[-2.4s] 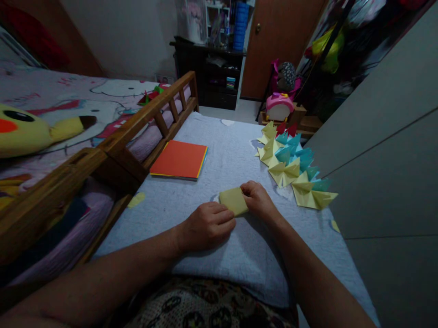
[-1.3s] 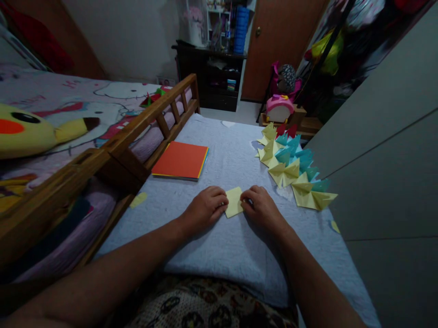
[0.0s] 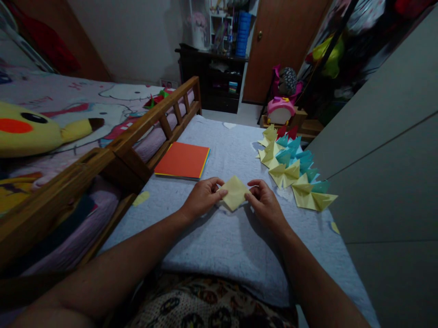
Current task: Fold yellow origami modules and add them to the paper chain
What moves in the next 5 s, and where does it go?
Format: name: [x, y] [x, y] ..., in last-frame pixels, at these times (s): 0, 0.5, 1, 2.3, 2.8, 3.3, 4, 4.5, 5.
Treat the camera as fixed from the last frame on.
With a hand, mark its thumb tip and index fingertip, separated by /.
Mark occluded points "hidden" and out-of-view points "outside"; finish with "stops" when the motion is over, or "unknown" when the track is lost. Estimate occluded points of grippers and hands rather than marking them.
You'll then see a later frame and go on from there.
left hand: [228, 191]/[226, 191] [225, 198]/[226, 201] [219, 206]/[221, 210] [230, 203]/[230, 187] [234, 199]/[234, 190] [235, 195]/[228, 202] [230, 192]/[227, 184] [226, 190]/[224, 176] [226, 197]/[226, 184]
right hand: [245, 194]/[246, 187] [243, 196]/[240, 197] [243, 210]/[230, 207] [243, 199]/[246, 195] [245, 196]/[246, 196] [245, 193]/[248, 191] [248, 192]/[249, 194] stops

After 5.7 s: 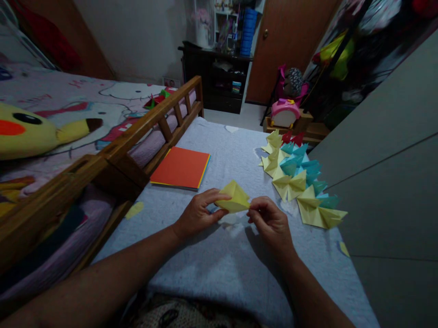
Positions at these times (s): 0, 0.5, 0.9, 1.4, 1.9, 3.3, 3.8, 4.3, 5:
folded yellow origami paper: [233, 198] [232, 200] [232, 198] [231, 198] [228, 201] [226, 206] [226, 205] stops
left hand: [227, 210]/[233, 199] [227, 214]/[235, 203] [227, 214]/[234, 201] [227, 213]/[234, 199] [227, 216]/[232, 210] [228, 215]/[234, 211] [224, 219]/[233, 215] [227, 214]/[232, 211] [230, 220]/[231, 220]
right hand: [251, 212]/[250, 212] [248, 211]/[250, 203] [247, 209]/[250, 204] [249, 213]/[246, 203] [248, 212]/[246, 200] [243, 216]/[240, 196] [244, 216]/[238, 201] [241, 216]/[238, 200] [238, 216]/[234, 199]

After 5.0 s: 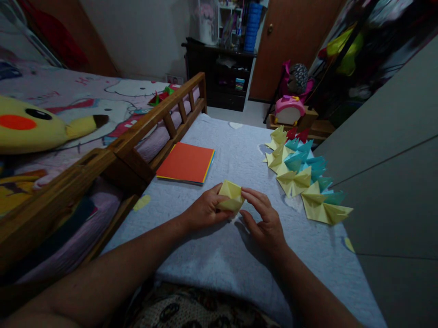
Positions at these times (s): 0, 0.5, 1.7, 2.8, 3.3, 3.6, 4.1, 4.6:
folded yellow origami paper: [231, 196] [232, 195] [230, 197] [232, 201] [233, 207] [234, 206] [233, 207] [232, 211]
left hand: [235, 213]/[236, 213] [234, 211]/[240, 203] [229, 210]/[236, 197] [224, 216]/[236, 199] [229, 215]/[239, 209] [232, 222]/[240, 213] [230, 217]/[236, 219] [233, 222]/[230, 223]
right hand: [243, 210]/[240, 193] [244, 211]/[238, 197] [242, 216]/[234, 214] [254, 210]/[250, 206] [249, 196]/[245, 208] [244, 198]/[242, 210] [248, 197]/[242, 211] [244, 199]/[241, 214]

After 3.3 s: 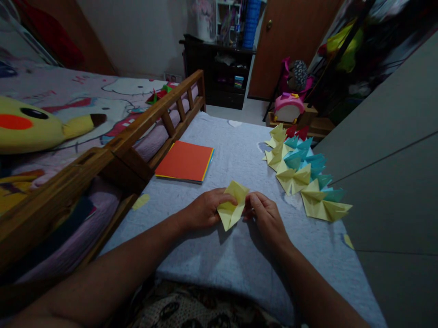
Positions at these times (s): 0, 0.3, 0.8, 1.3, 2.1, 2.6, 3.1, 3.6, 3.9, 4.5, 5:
folded yellow origami paper: [233, 205] [233, 204] [232, 205] [231, 209] [237, 192] [237, 194] [235, 193] [231, 200] [230, 206] [235, 208] [236, 205]
left hand: [229, 213]/[238, 207] [232, 220]/[240, 211] [230, 215]/[235, 217] [233, 221]/[230, 221] [234, 208]/[227, 177] [231, 208]/[235, 188] [227, 209]/[236, 200] [228, 220]/[238, 205] [229, 223]/[238, 210] [230, 220]/[243, 208] [229, 219]/[244, 199]
right hand: [249, 194]/[245, 206] [244, 196]/[241, 209] [247, 195]/[242, 209] [243, 197]/[240, 212] [244, 199]/[242, 201] [244, 199]/[241, 198] [242, 201]/[240, 195] [249, 195]/[241, 207] [243, 198]/[240, 212] [249, 195]/[241, 212] [250, 196]/[242, 211]

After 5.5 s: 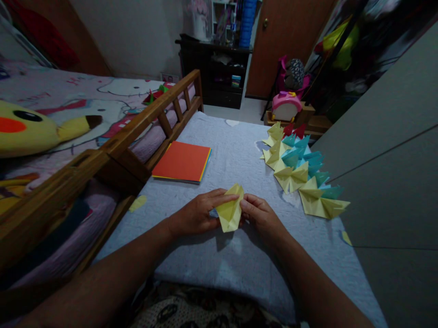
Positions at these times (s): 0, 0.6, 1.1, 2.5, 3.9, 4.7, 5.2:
folded yellow origami paper: [230, 209] [231, 208] [230, 210] [231, 218] [233, 213] [232, 211] [231, 207]
left hand: [229, 221]/[244, 197] [228, 224]/[244, 199] [228, 223]/[244, 198] [227, 225]/[245, 203] [231, 222]/[243, 195] [228, 219]/[243, 208] [226, 217]/[237, 204]
right hand: [239, 201]/[236, 210] [233, 213]/[233, 210] [234, 210]/[238, 209] [236, 206]/[239, 211] [237, 205]/[239, 215] [238, 201]/[238, 212] [235, 205]/[235, 211]

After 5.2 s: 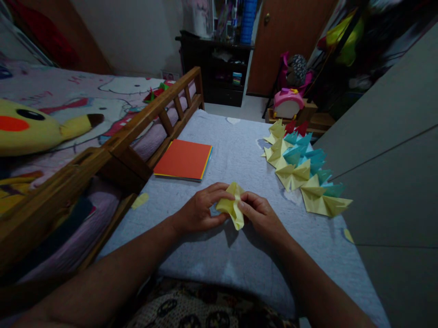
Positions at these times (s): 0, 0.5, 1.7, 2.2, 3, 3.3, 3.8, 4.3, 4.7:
folded yellow origami paper: [232, 205] [232, 208] [233, 195] [233, 188] [230, 188] [231, 190] [227, 194] [227, 197] [228, 199]
left hand: [228, 214]/[238, 202] [226, 220]/[243, 205] [233, 213]/[242, 212] [233, 202]/[237, 202] [232, 197]/[231, 201] [233, 199]/[232, 200] [231, 196]/[225, 190] [232, 194]/[231, 192] [231, 194]/[227, 198]
right hand: [237, 202]/[237, 208] [234, 206]/[236, 209] [240, 198]/[241, 204] [240, 205]/[236, 202] [238, 203]/[237, 203] [240, 203]/[239, 207] [234, 206]/[236, 202] [236, 204]/[234, 206] [235, 206]/[243, 187]

